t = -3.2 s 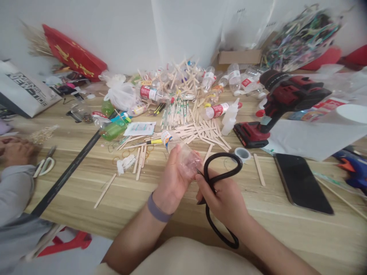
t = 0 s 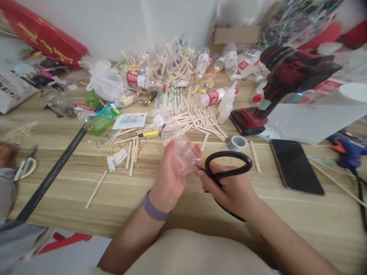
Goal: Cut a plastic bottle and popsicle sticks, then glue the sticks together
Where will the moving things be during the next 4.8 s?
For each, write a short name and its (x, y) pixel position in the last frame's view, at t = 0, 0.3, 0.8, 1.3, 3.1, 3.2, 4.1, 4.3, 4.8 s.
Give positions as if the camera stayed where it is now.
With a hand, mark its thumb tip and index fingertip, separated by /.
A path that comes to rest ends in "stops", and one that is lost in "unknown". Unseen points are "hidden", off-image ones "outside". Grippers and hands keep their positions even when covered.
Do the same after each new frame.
clear plastic bottle with blue and orange label: (174, 141) (175, 143) (171, 144) (167, 142) (161, 143) (161, 143) (160, 142) (161, 142) (163, 142)
large black scissors: (213, 177) (208, 180) (211, 183) (208, 180) (203, 176) (203, 178) (204, 177) (208, 183) (209, 184)
left hand: (175, 138)/(187, 142) (175, 139)/(185, 143) (184, 140)/(181, 142) (181, 138)/(181, 145) unknown
right hand: (201, 171)/(206, 182) (197, 173)/(194, 177) (199, 169)/(193, 181) (194, 163)/(188, 178) (188, 164)/(185, 174) (188, 162)/(184, 175) (189, 162)/(185, 175) (190, 159)/(184, 176) (192, 159)/(184, 176)

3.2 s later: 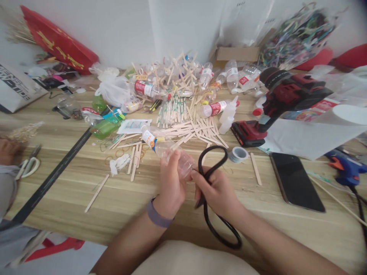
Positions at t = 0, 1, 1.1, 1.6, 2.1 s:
large black scissors: (205, 187) (206, 186) (210, 193) stops

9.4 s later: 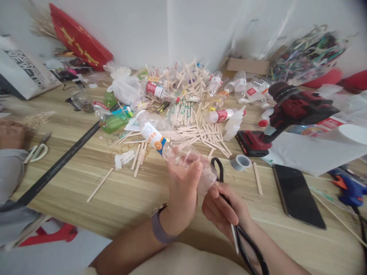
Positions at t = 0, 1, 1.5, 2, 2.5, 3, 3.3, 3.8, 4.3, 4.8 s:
clear plastic bottle with blue and orange label: (173, 150) (176, 152) (176, 152) (175, 153) (177, 151) (176, 153) (177, 152) (180, 152) (181, 153) (183, 154)
large black scissors: (229, 210) (224, 198) (226, 204) (224, 206) (228, 209) (229, 206) (221, 202) (229, 206) (223, 201) (219, 203)
right hand: (211, 180)/(202, 199) (209, 181)/(211, 194) (206, 186)/(213, 194) (210, 180)/(207, 197) (211, 178)/(205, 198) (211, 177)/(209, 195) (211, 179)/(209, 196) (211, 174)/(210, 193) (220, 179)/(206, 188) (210, 180)/(205, 194)

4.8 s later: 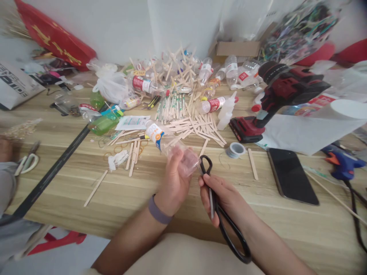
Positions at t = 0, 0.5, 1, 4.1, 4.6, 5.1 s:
clear plastic bottle with blue and orange label: (173, 148) (167, 149) hidden (177, 146) (169, 150) (179, 140)
large black scissors: (212, 194) (202, 173) (211, 180) (213, 190) (210, 180) (210, 181)
right hand: (201, 172)/(198, 186) (204, 174)/(202, 178) (201, 167)/(198, 181) (200, 164)/(198, 182) (197, 170)/(204, 186) (197, 171)/(199, 187)

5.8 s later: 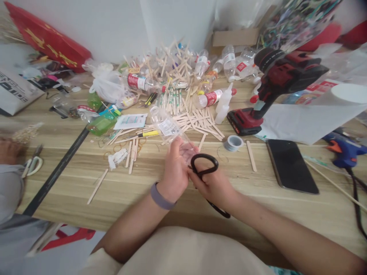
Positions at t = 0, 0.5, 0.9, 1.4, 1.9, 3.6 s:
clear plastic bottle with blue and orange label: (174, 135) (170, 129) (172, 126) (168, 133) (167, 135) (164, 135)
large black scissors: (202, 177) (208, 183) (213, 171) (212, 173) (201, 164) (206, 171)
left hand: (179, 135)/(187, 145) (180, 137)/(193, 137) (183, 136)/(182, 128) (178, 134)/(179, 137) (176, 132)/(182, 141) (173, 133)/(181, 141)
right hand: (187, 171)/(188, 175) (193, 163)/(194, 183) (196, 159)/(201, 174) (196, 157)/(197, 174) (201, 161)/(203, 170) (193, 152)/(191, 170)

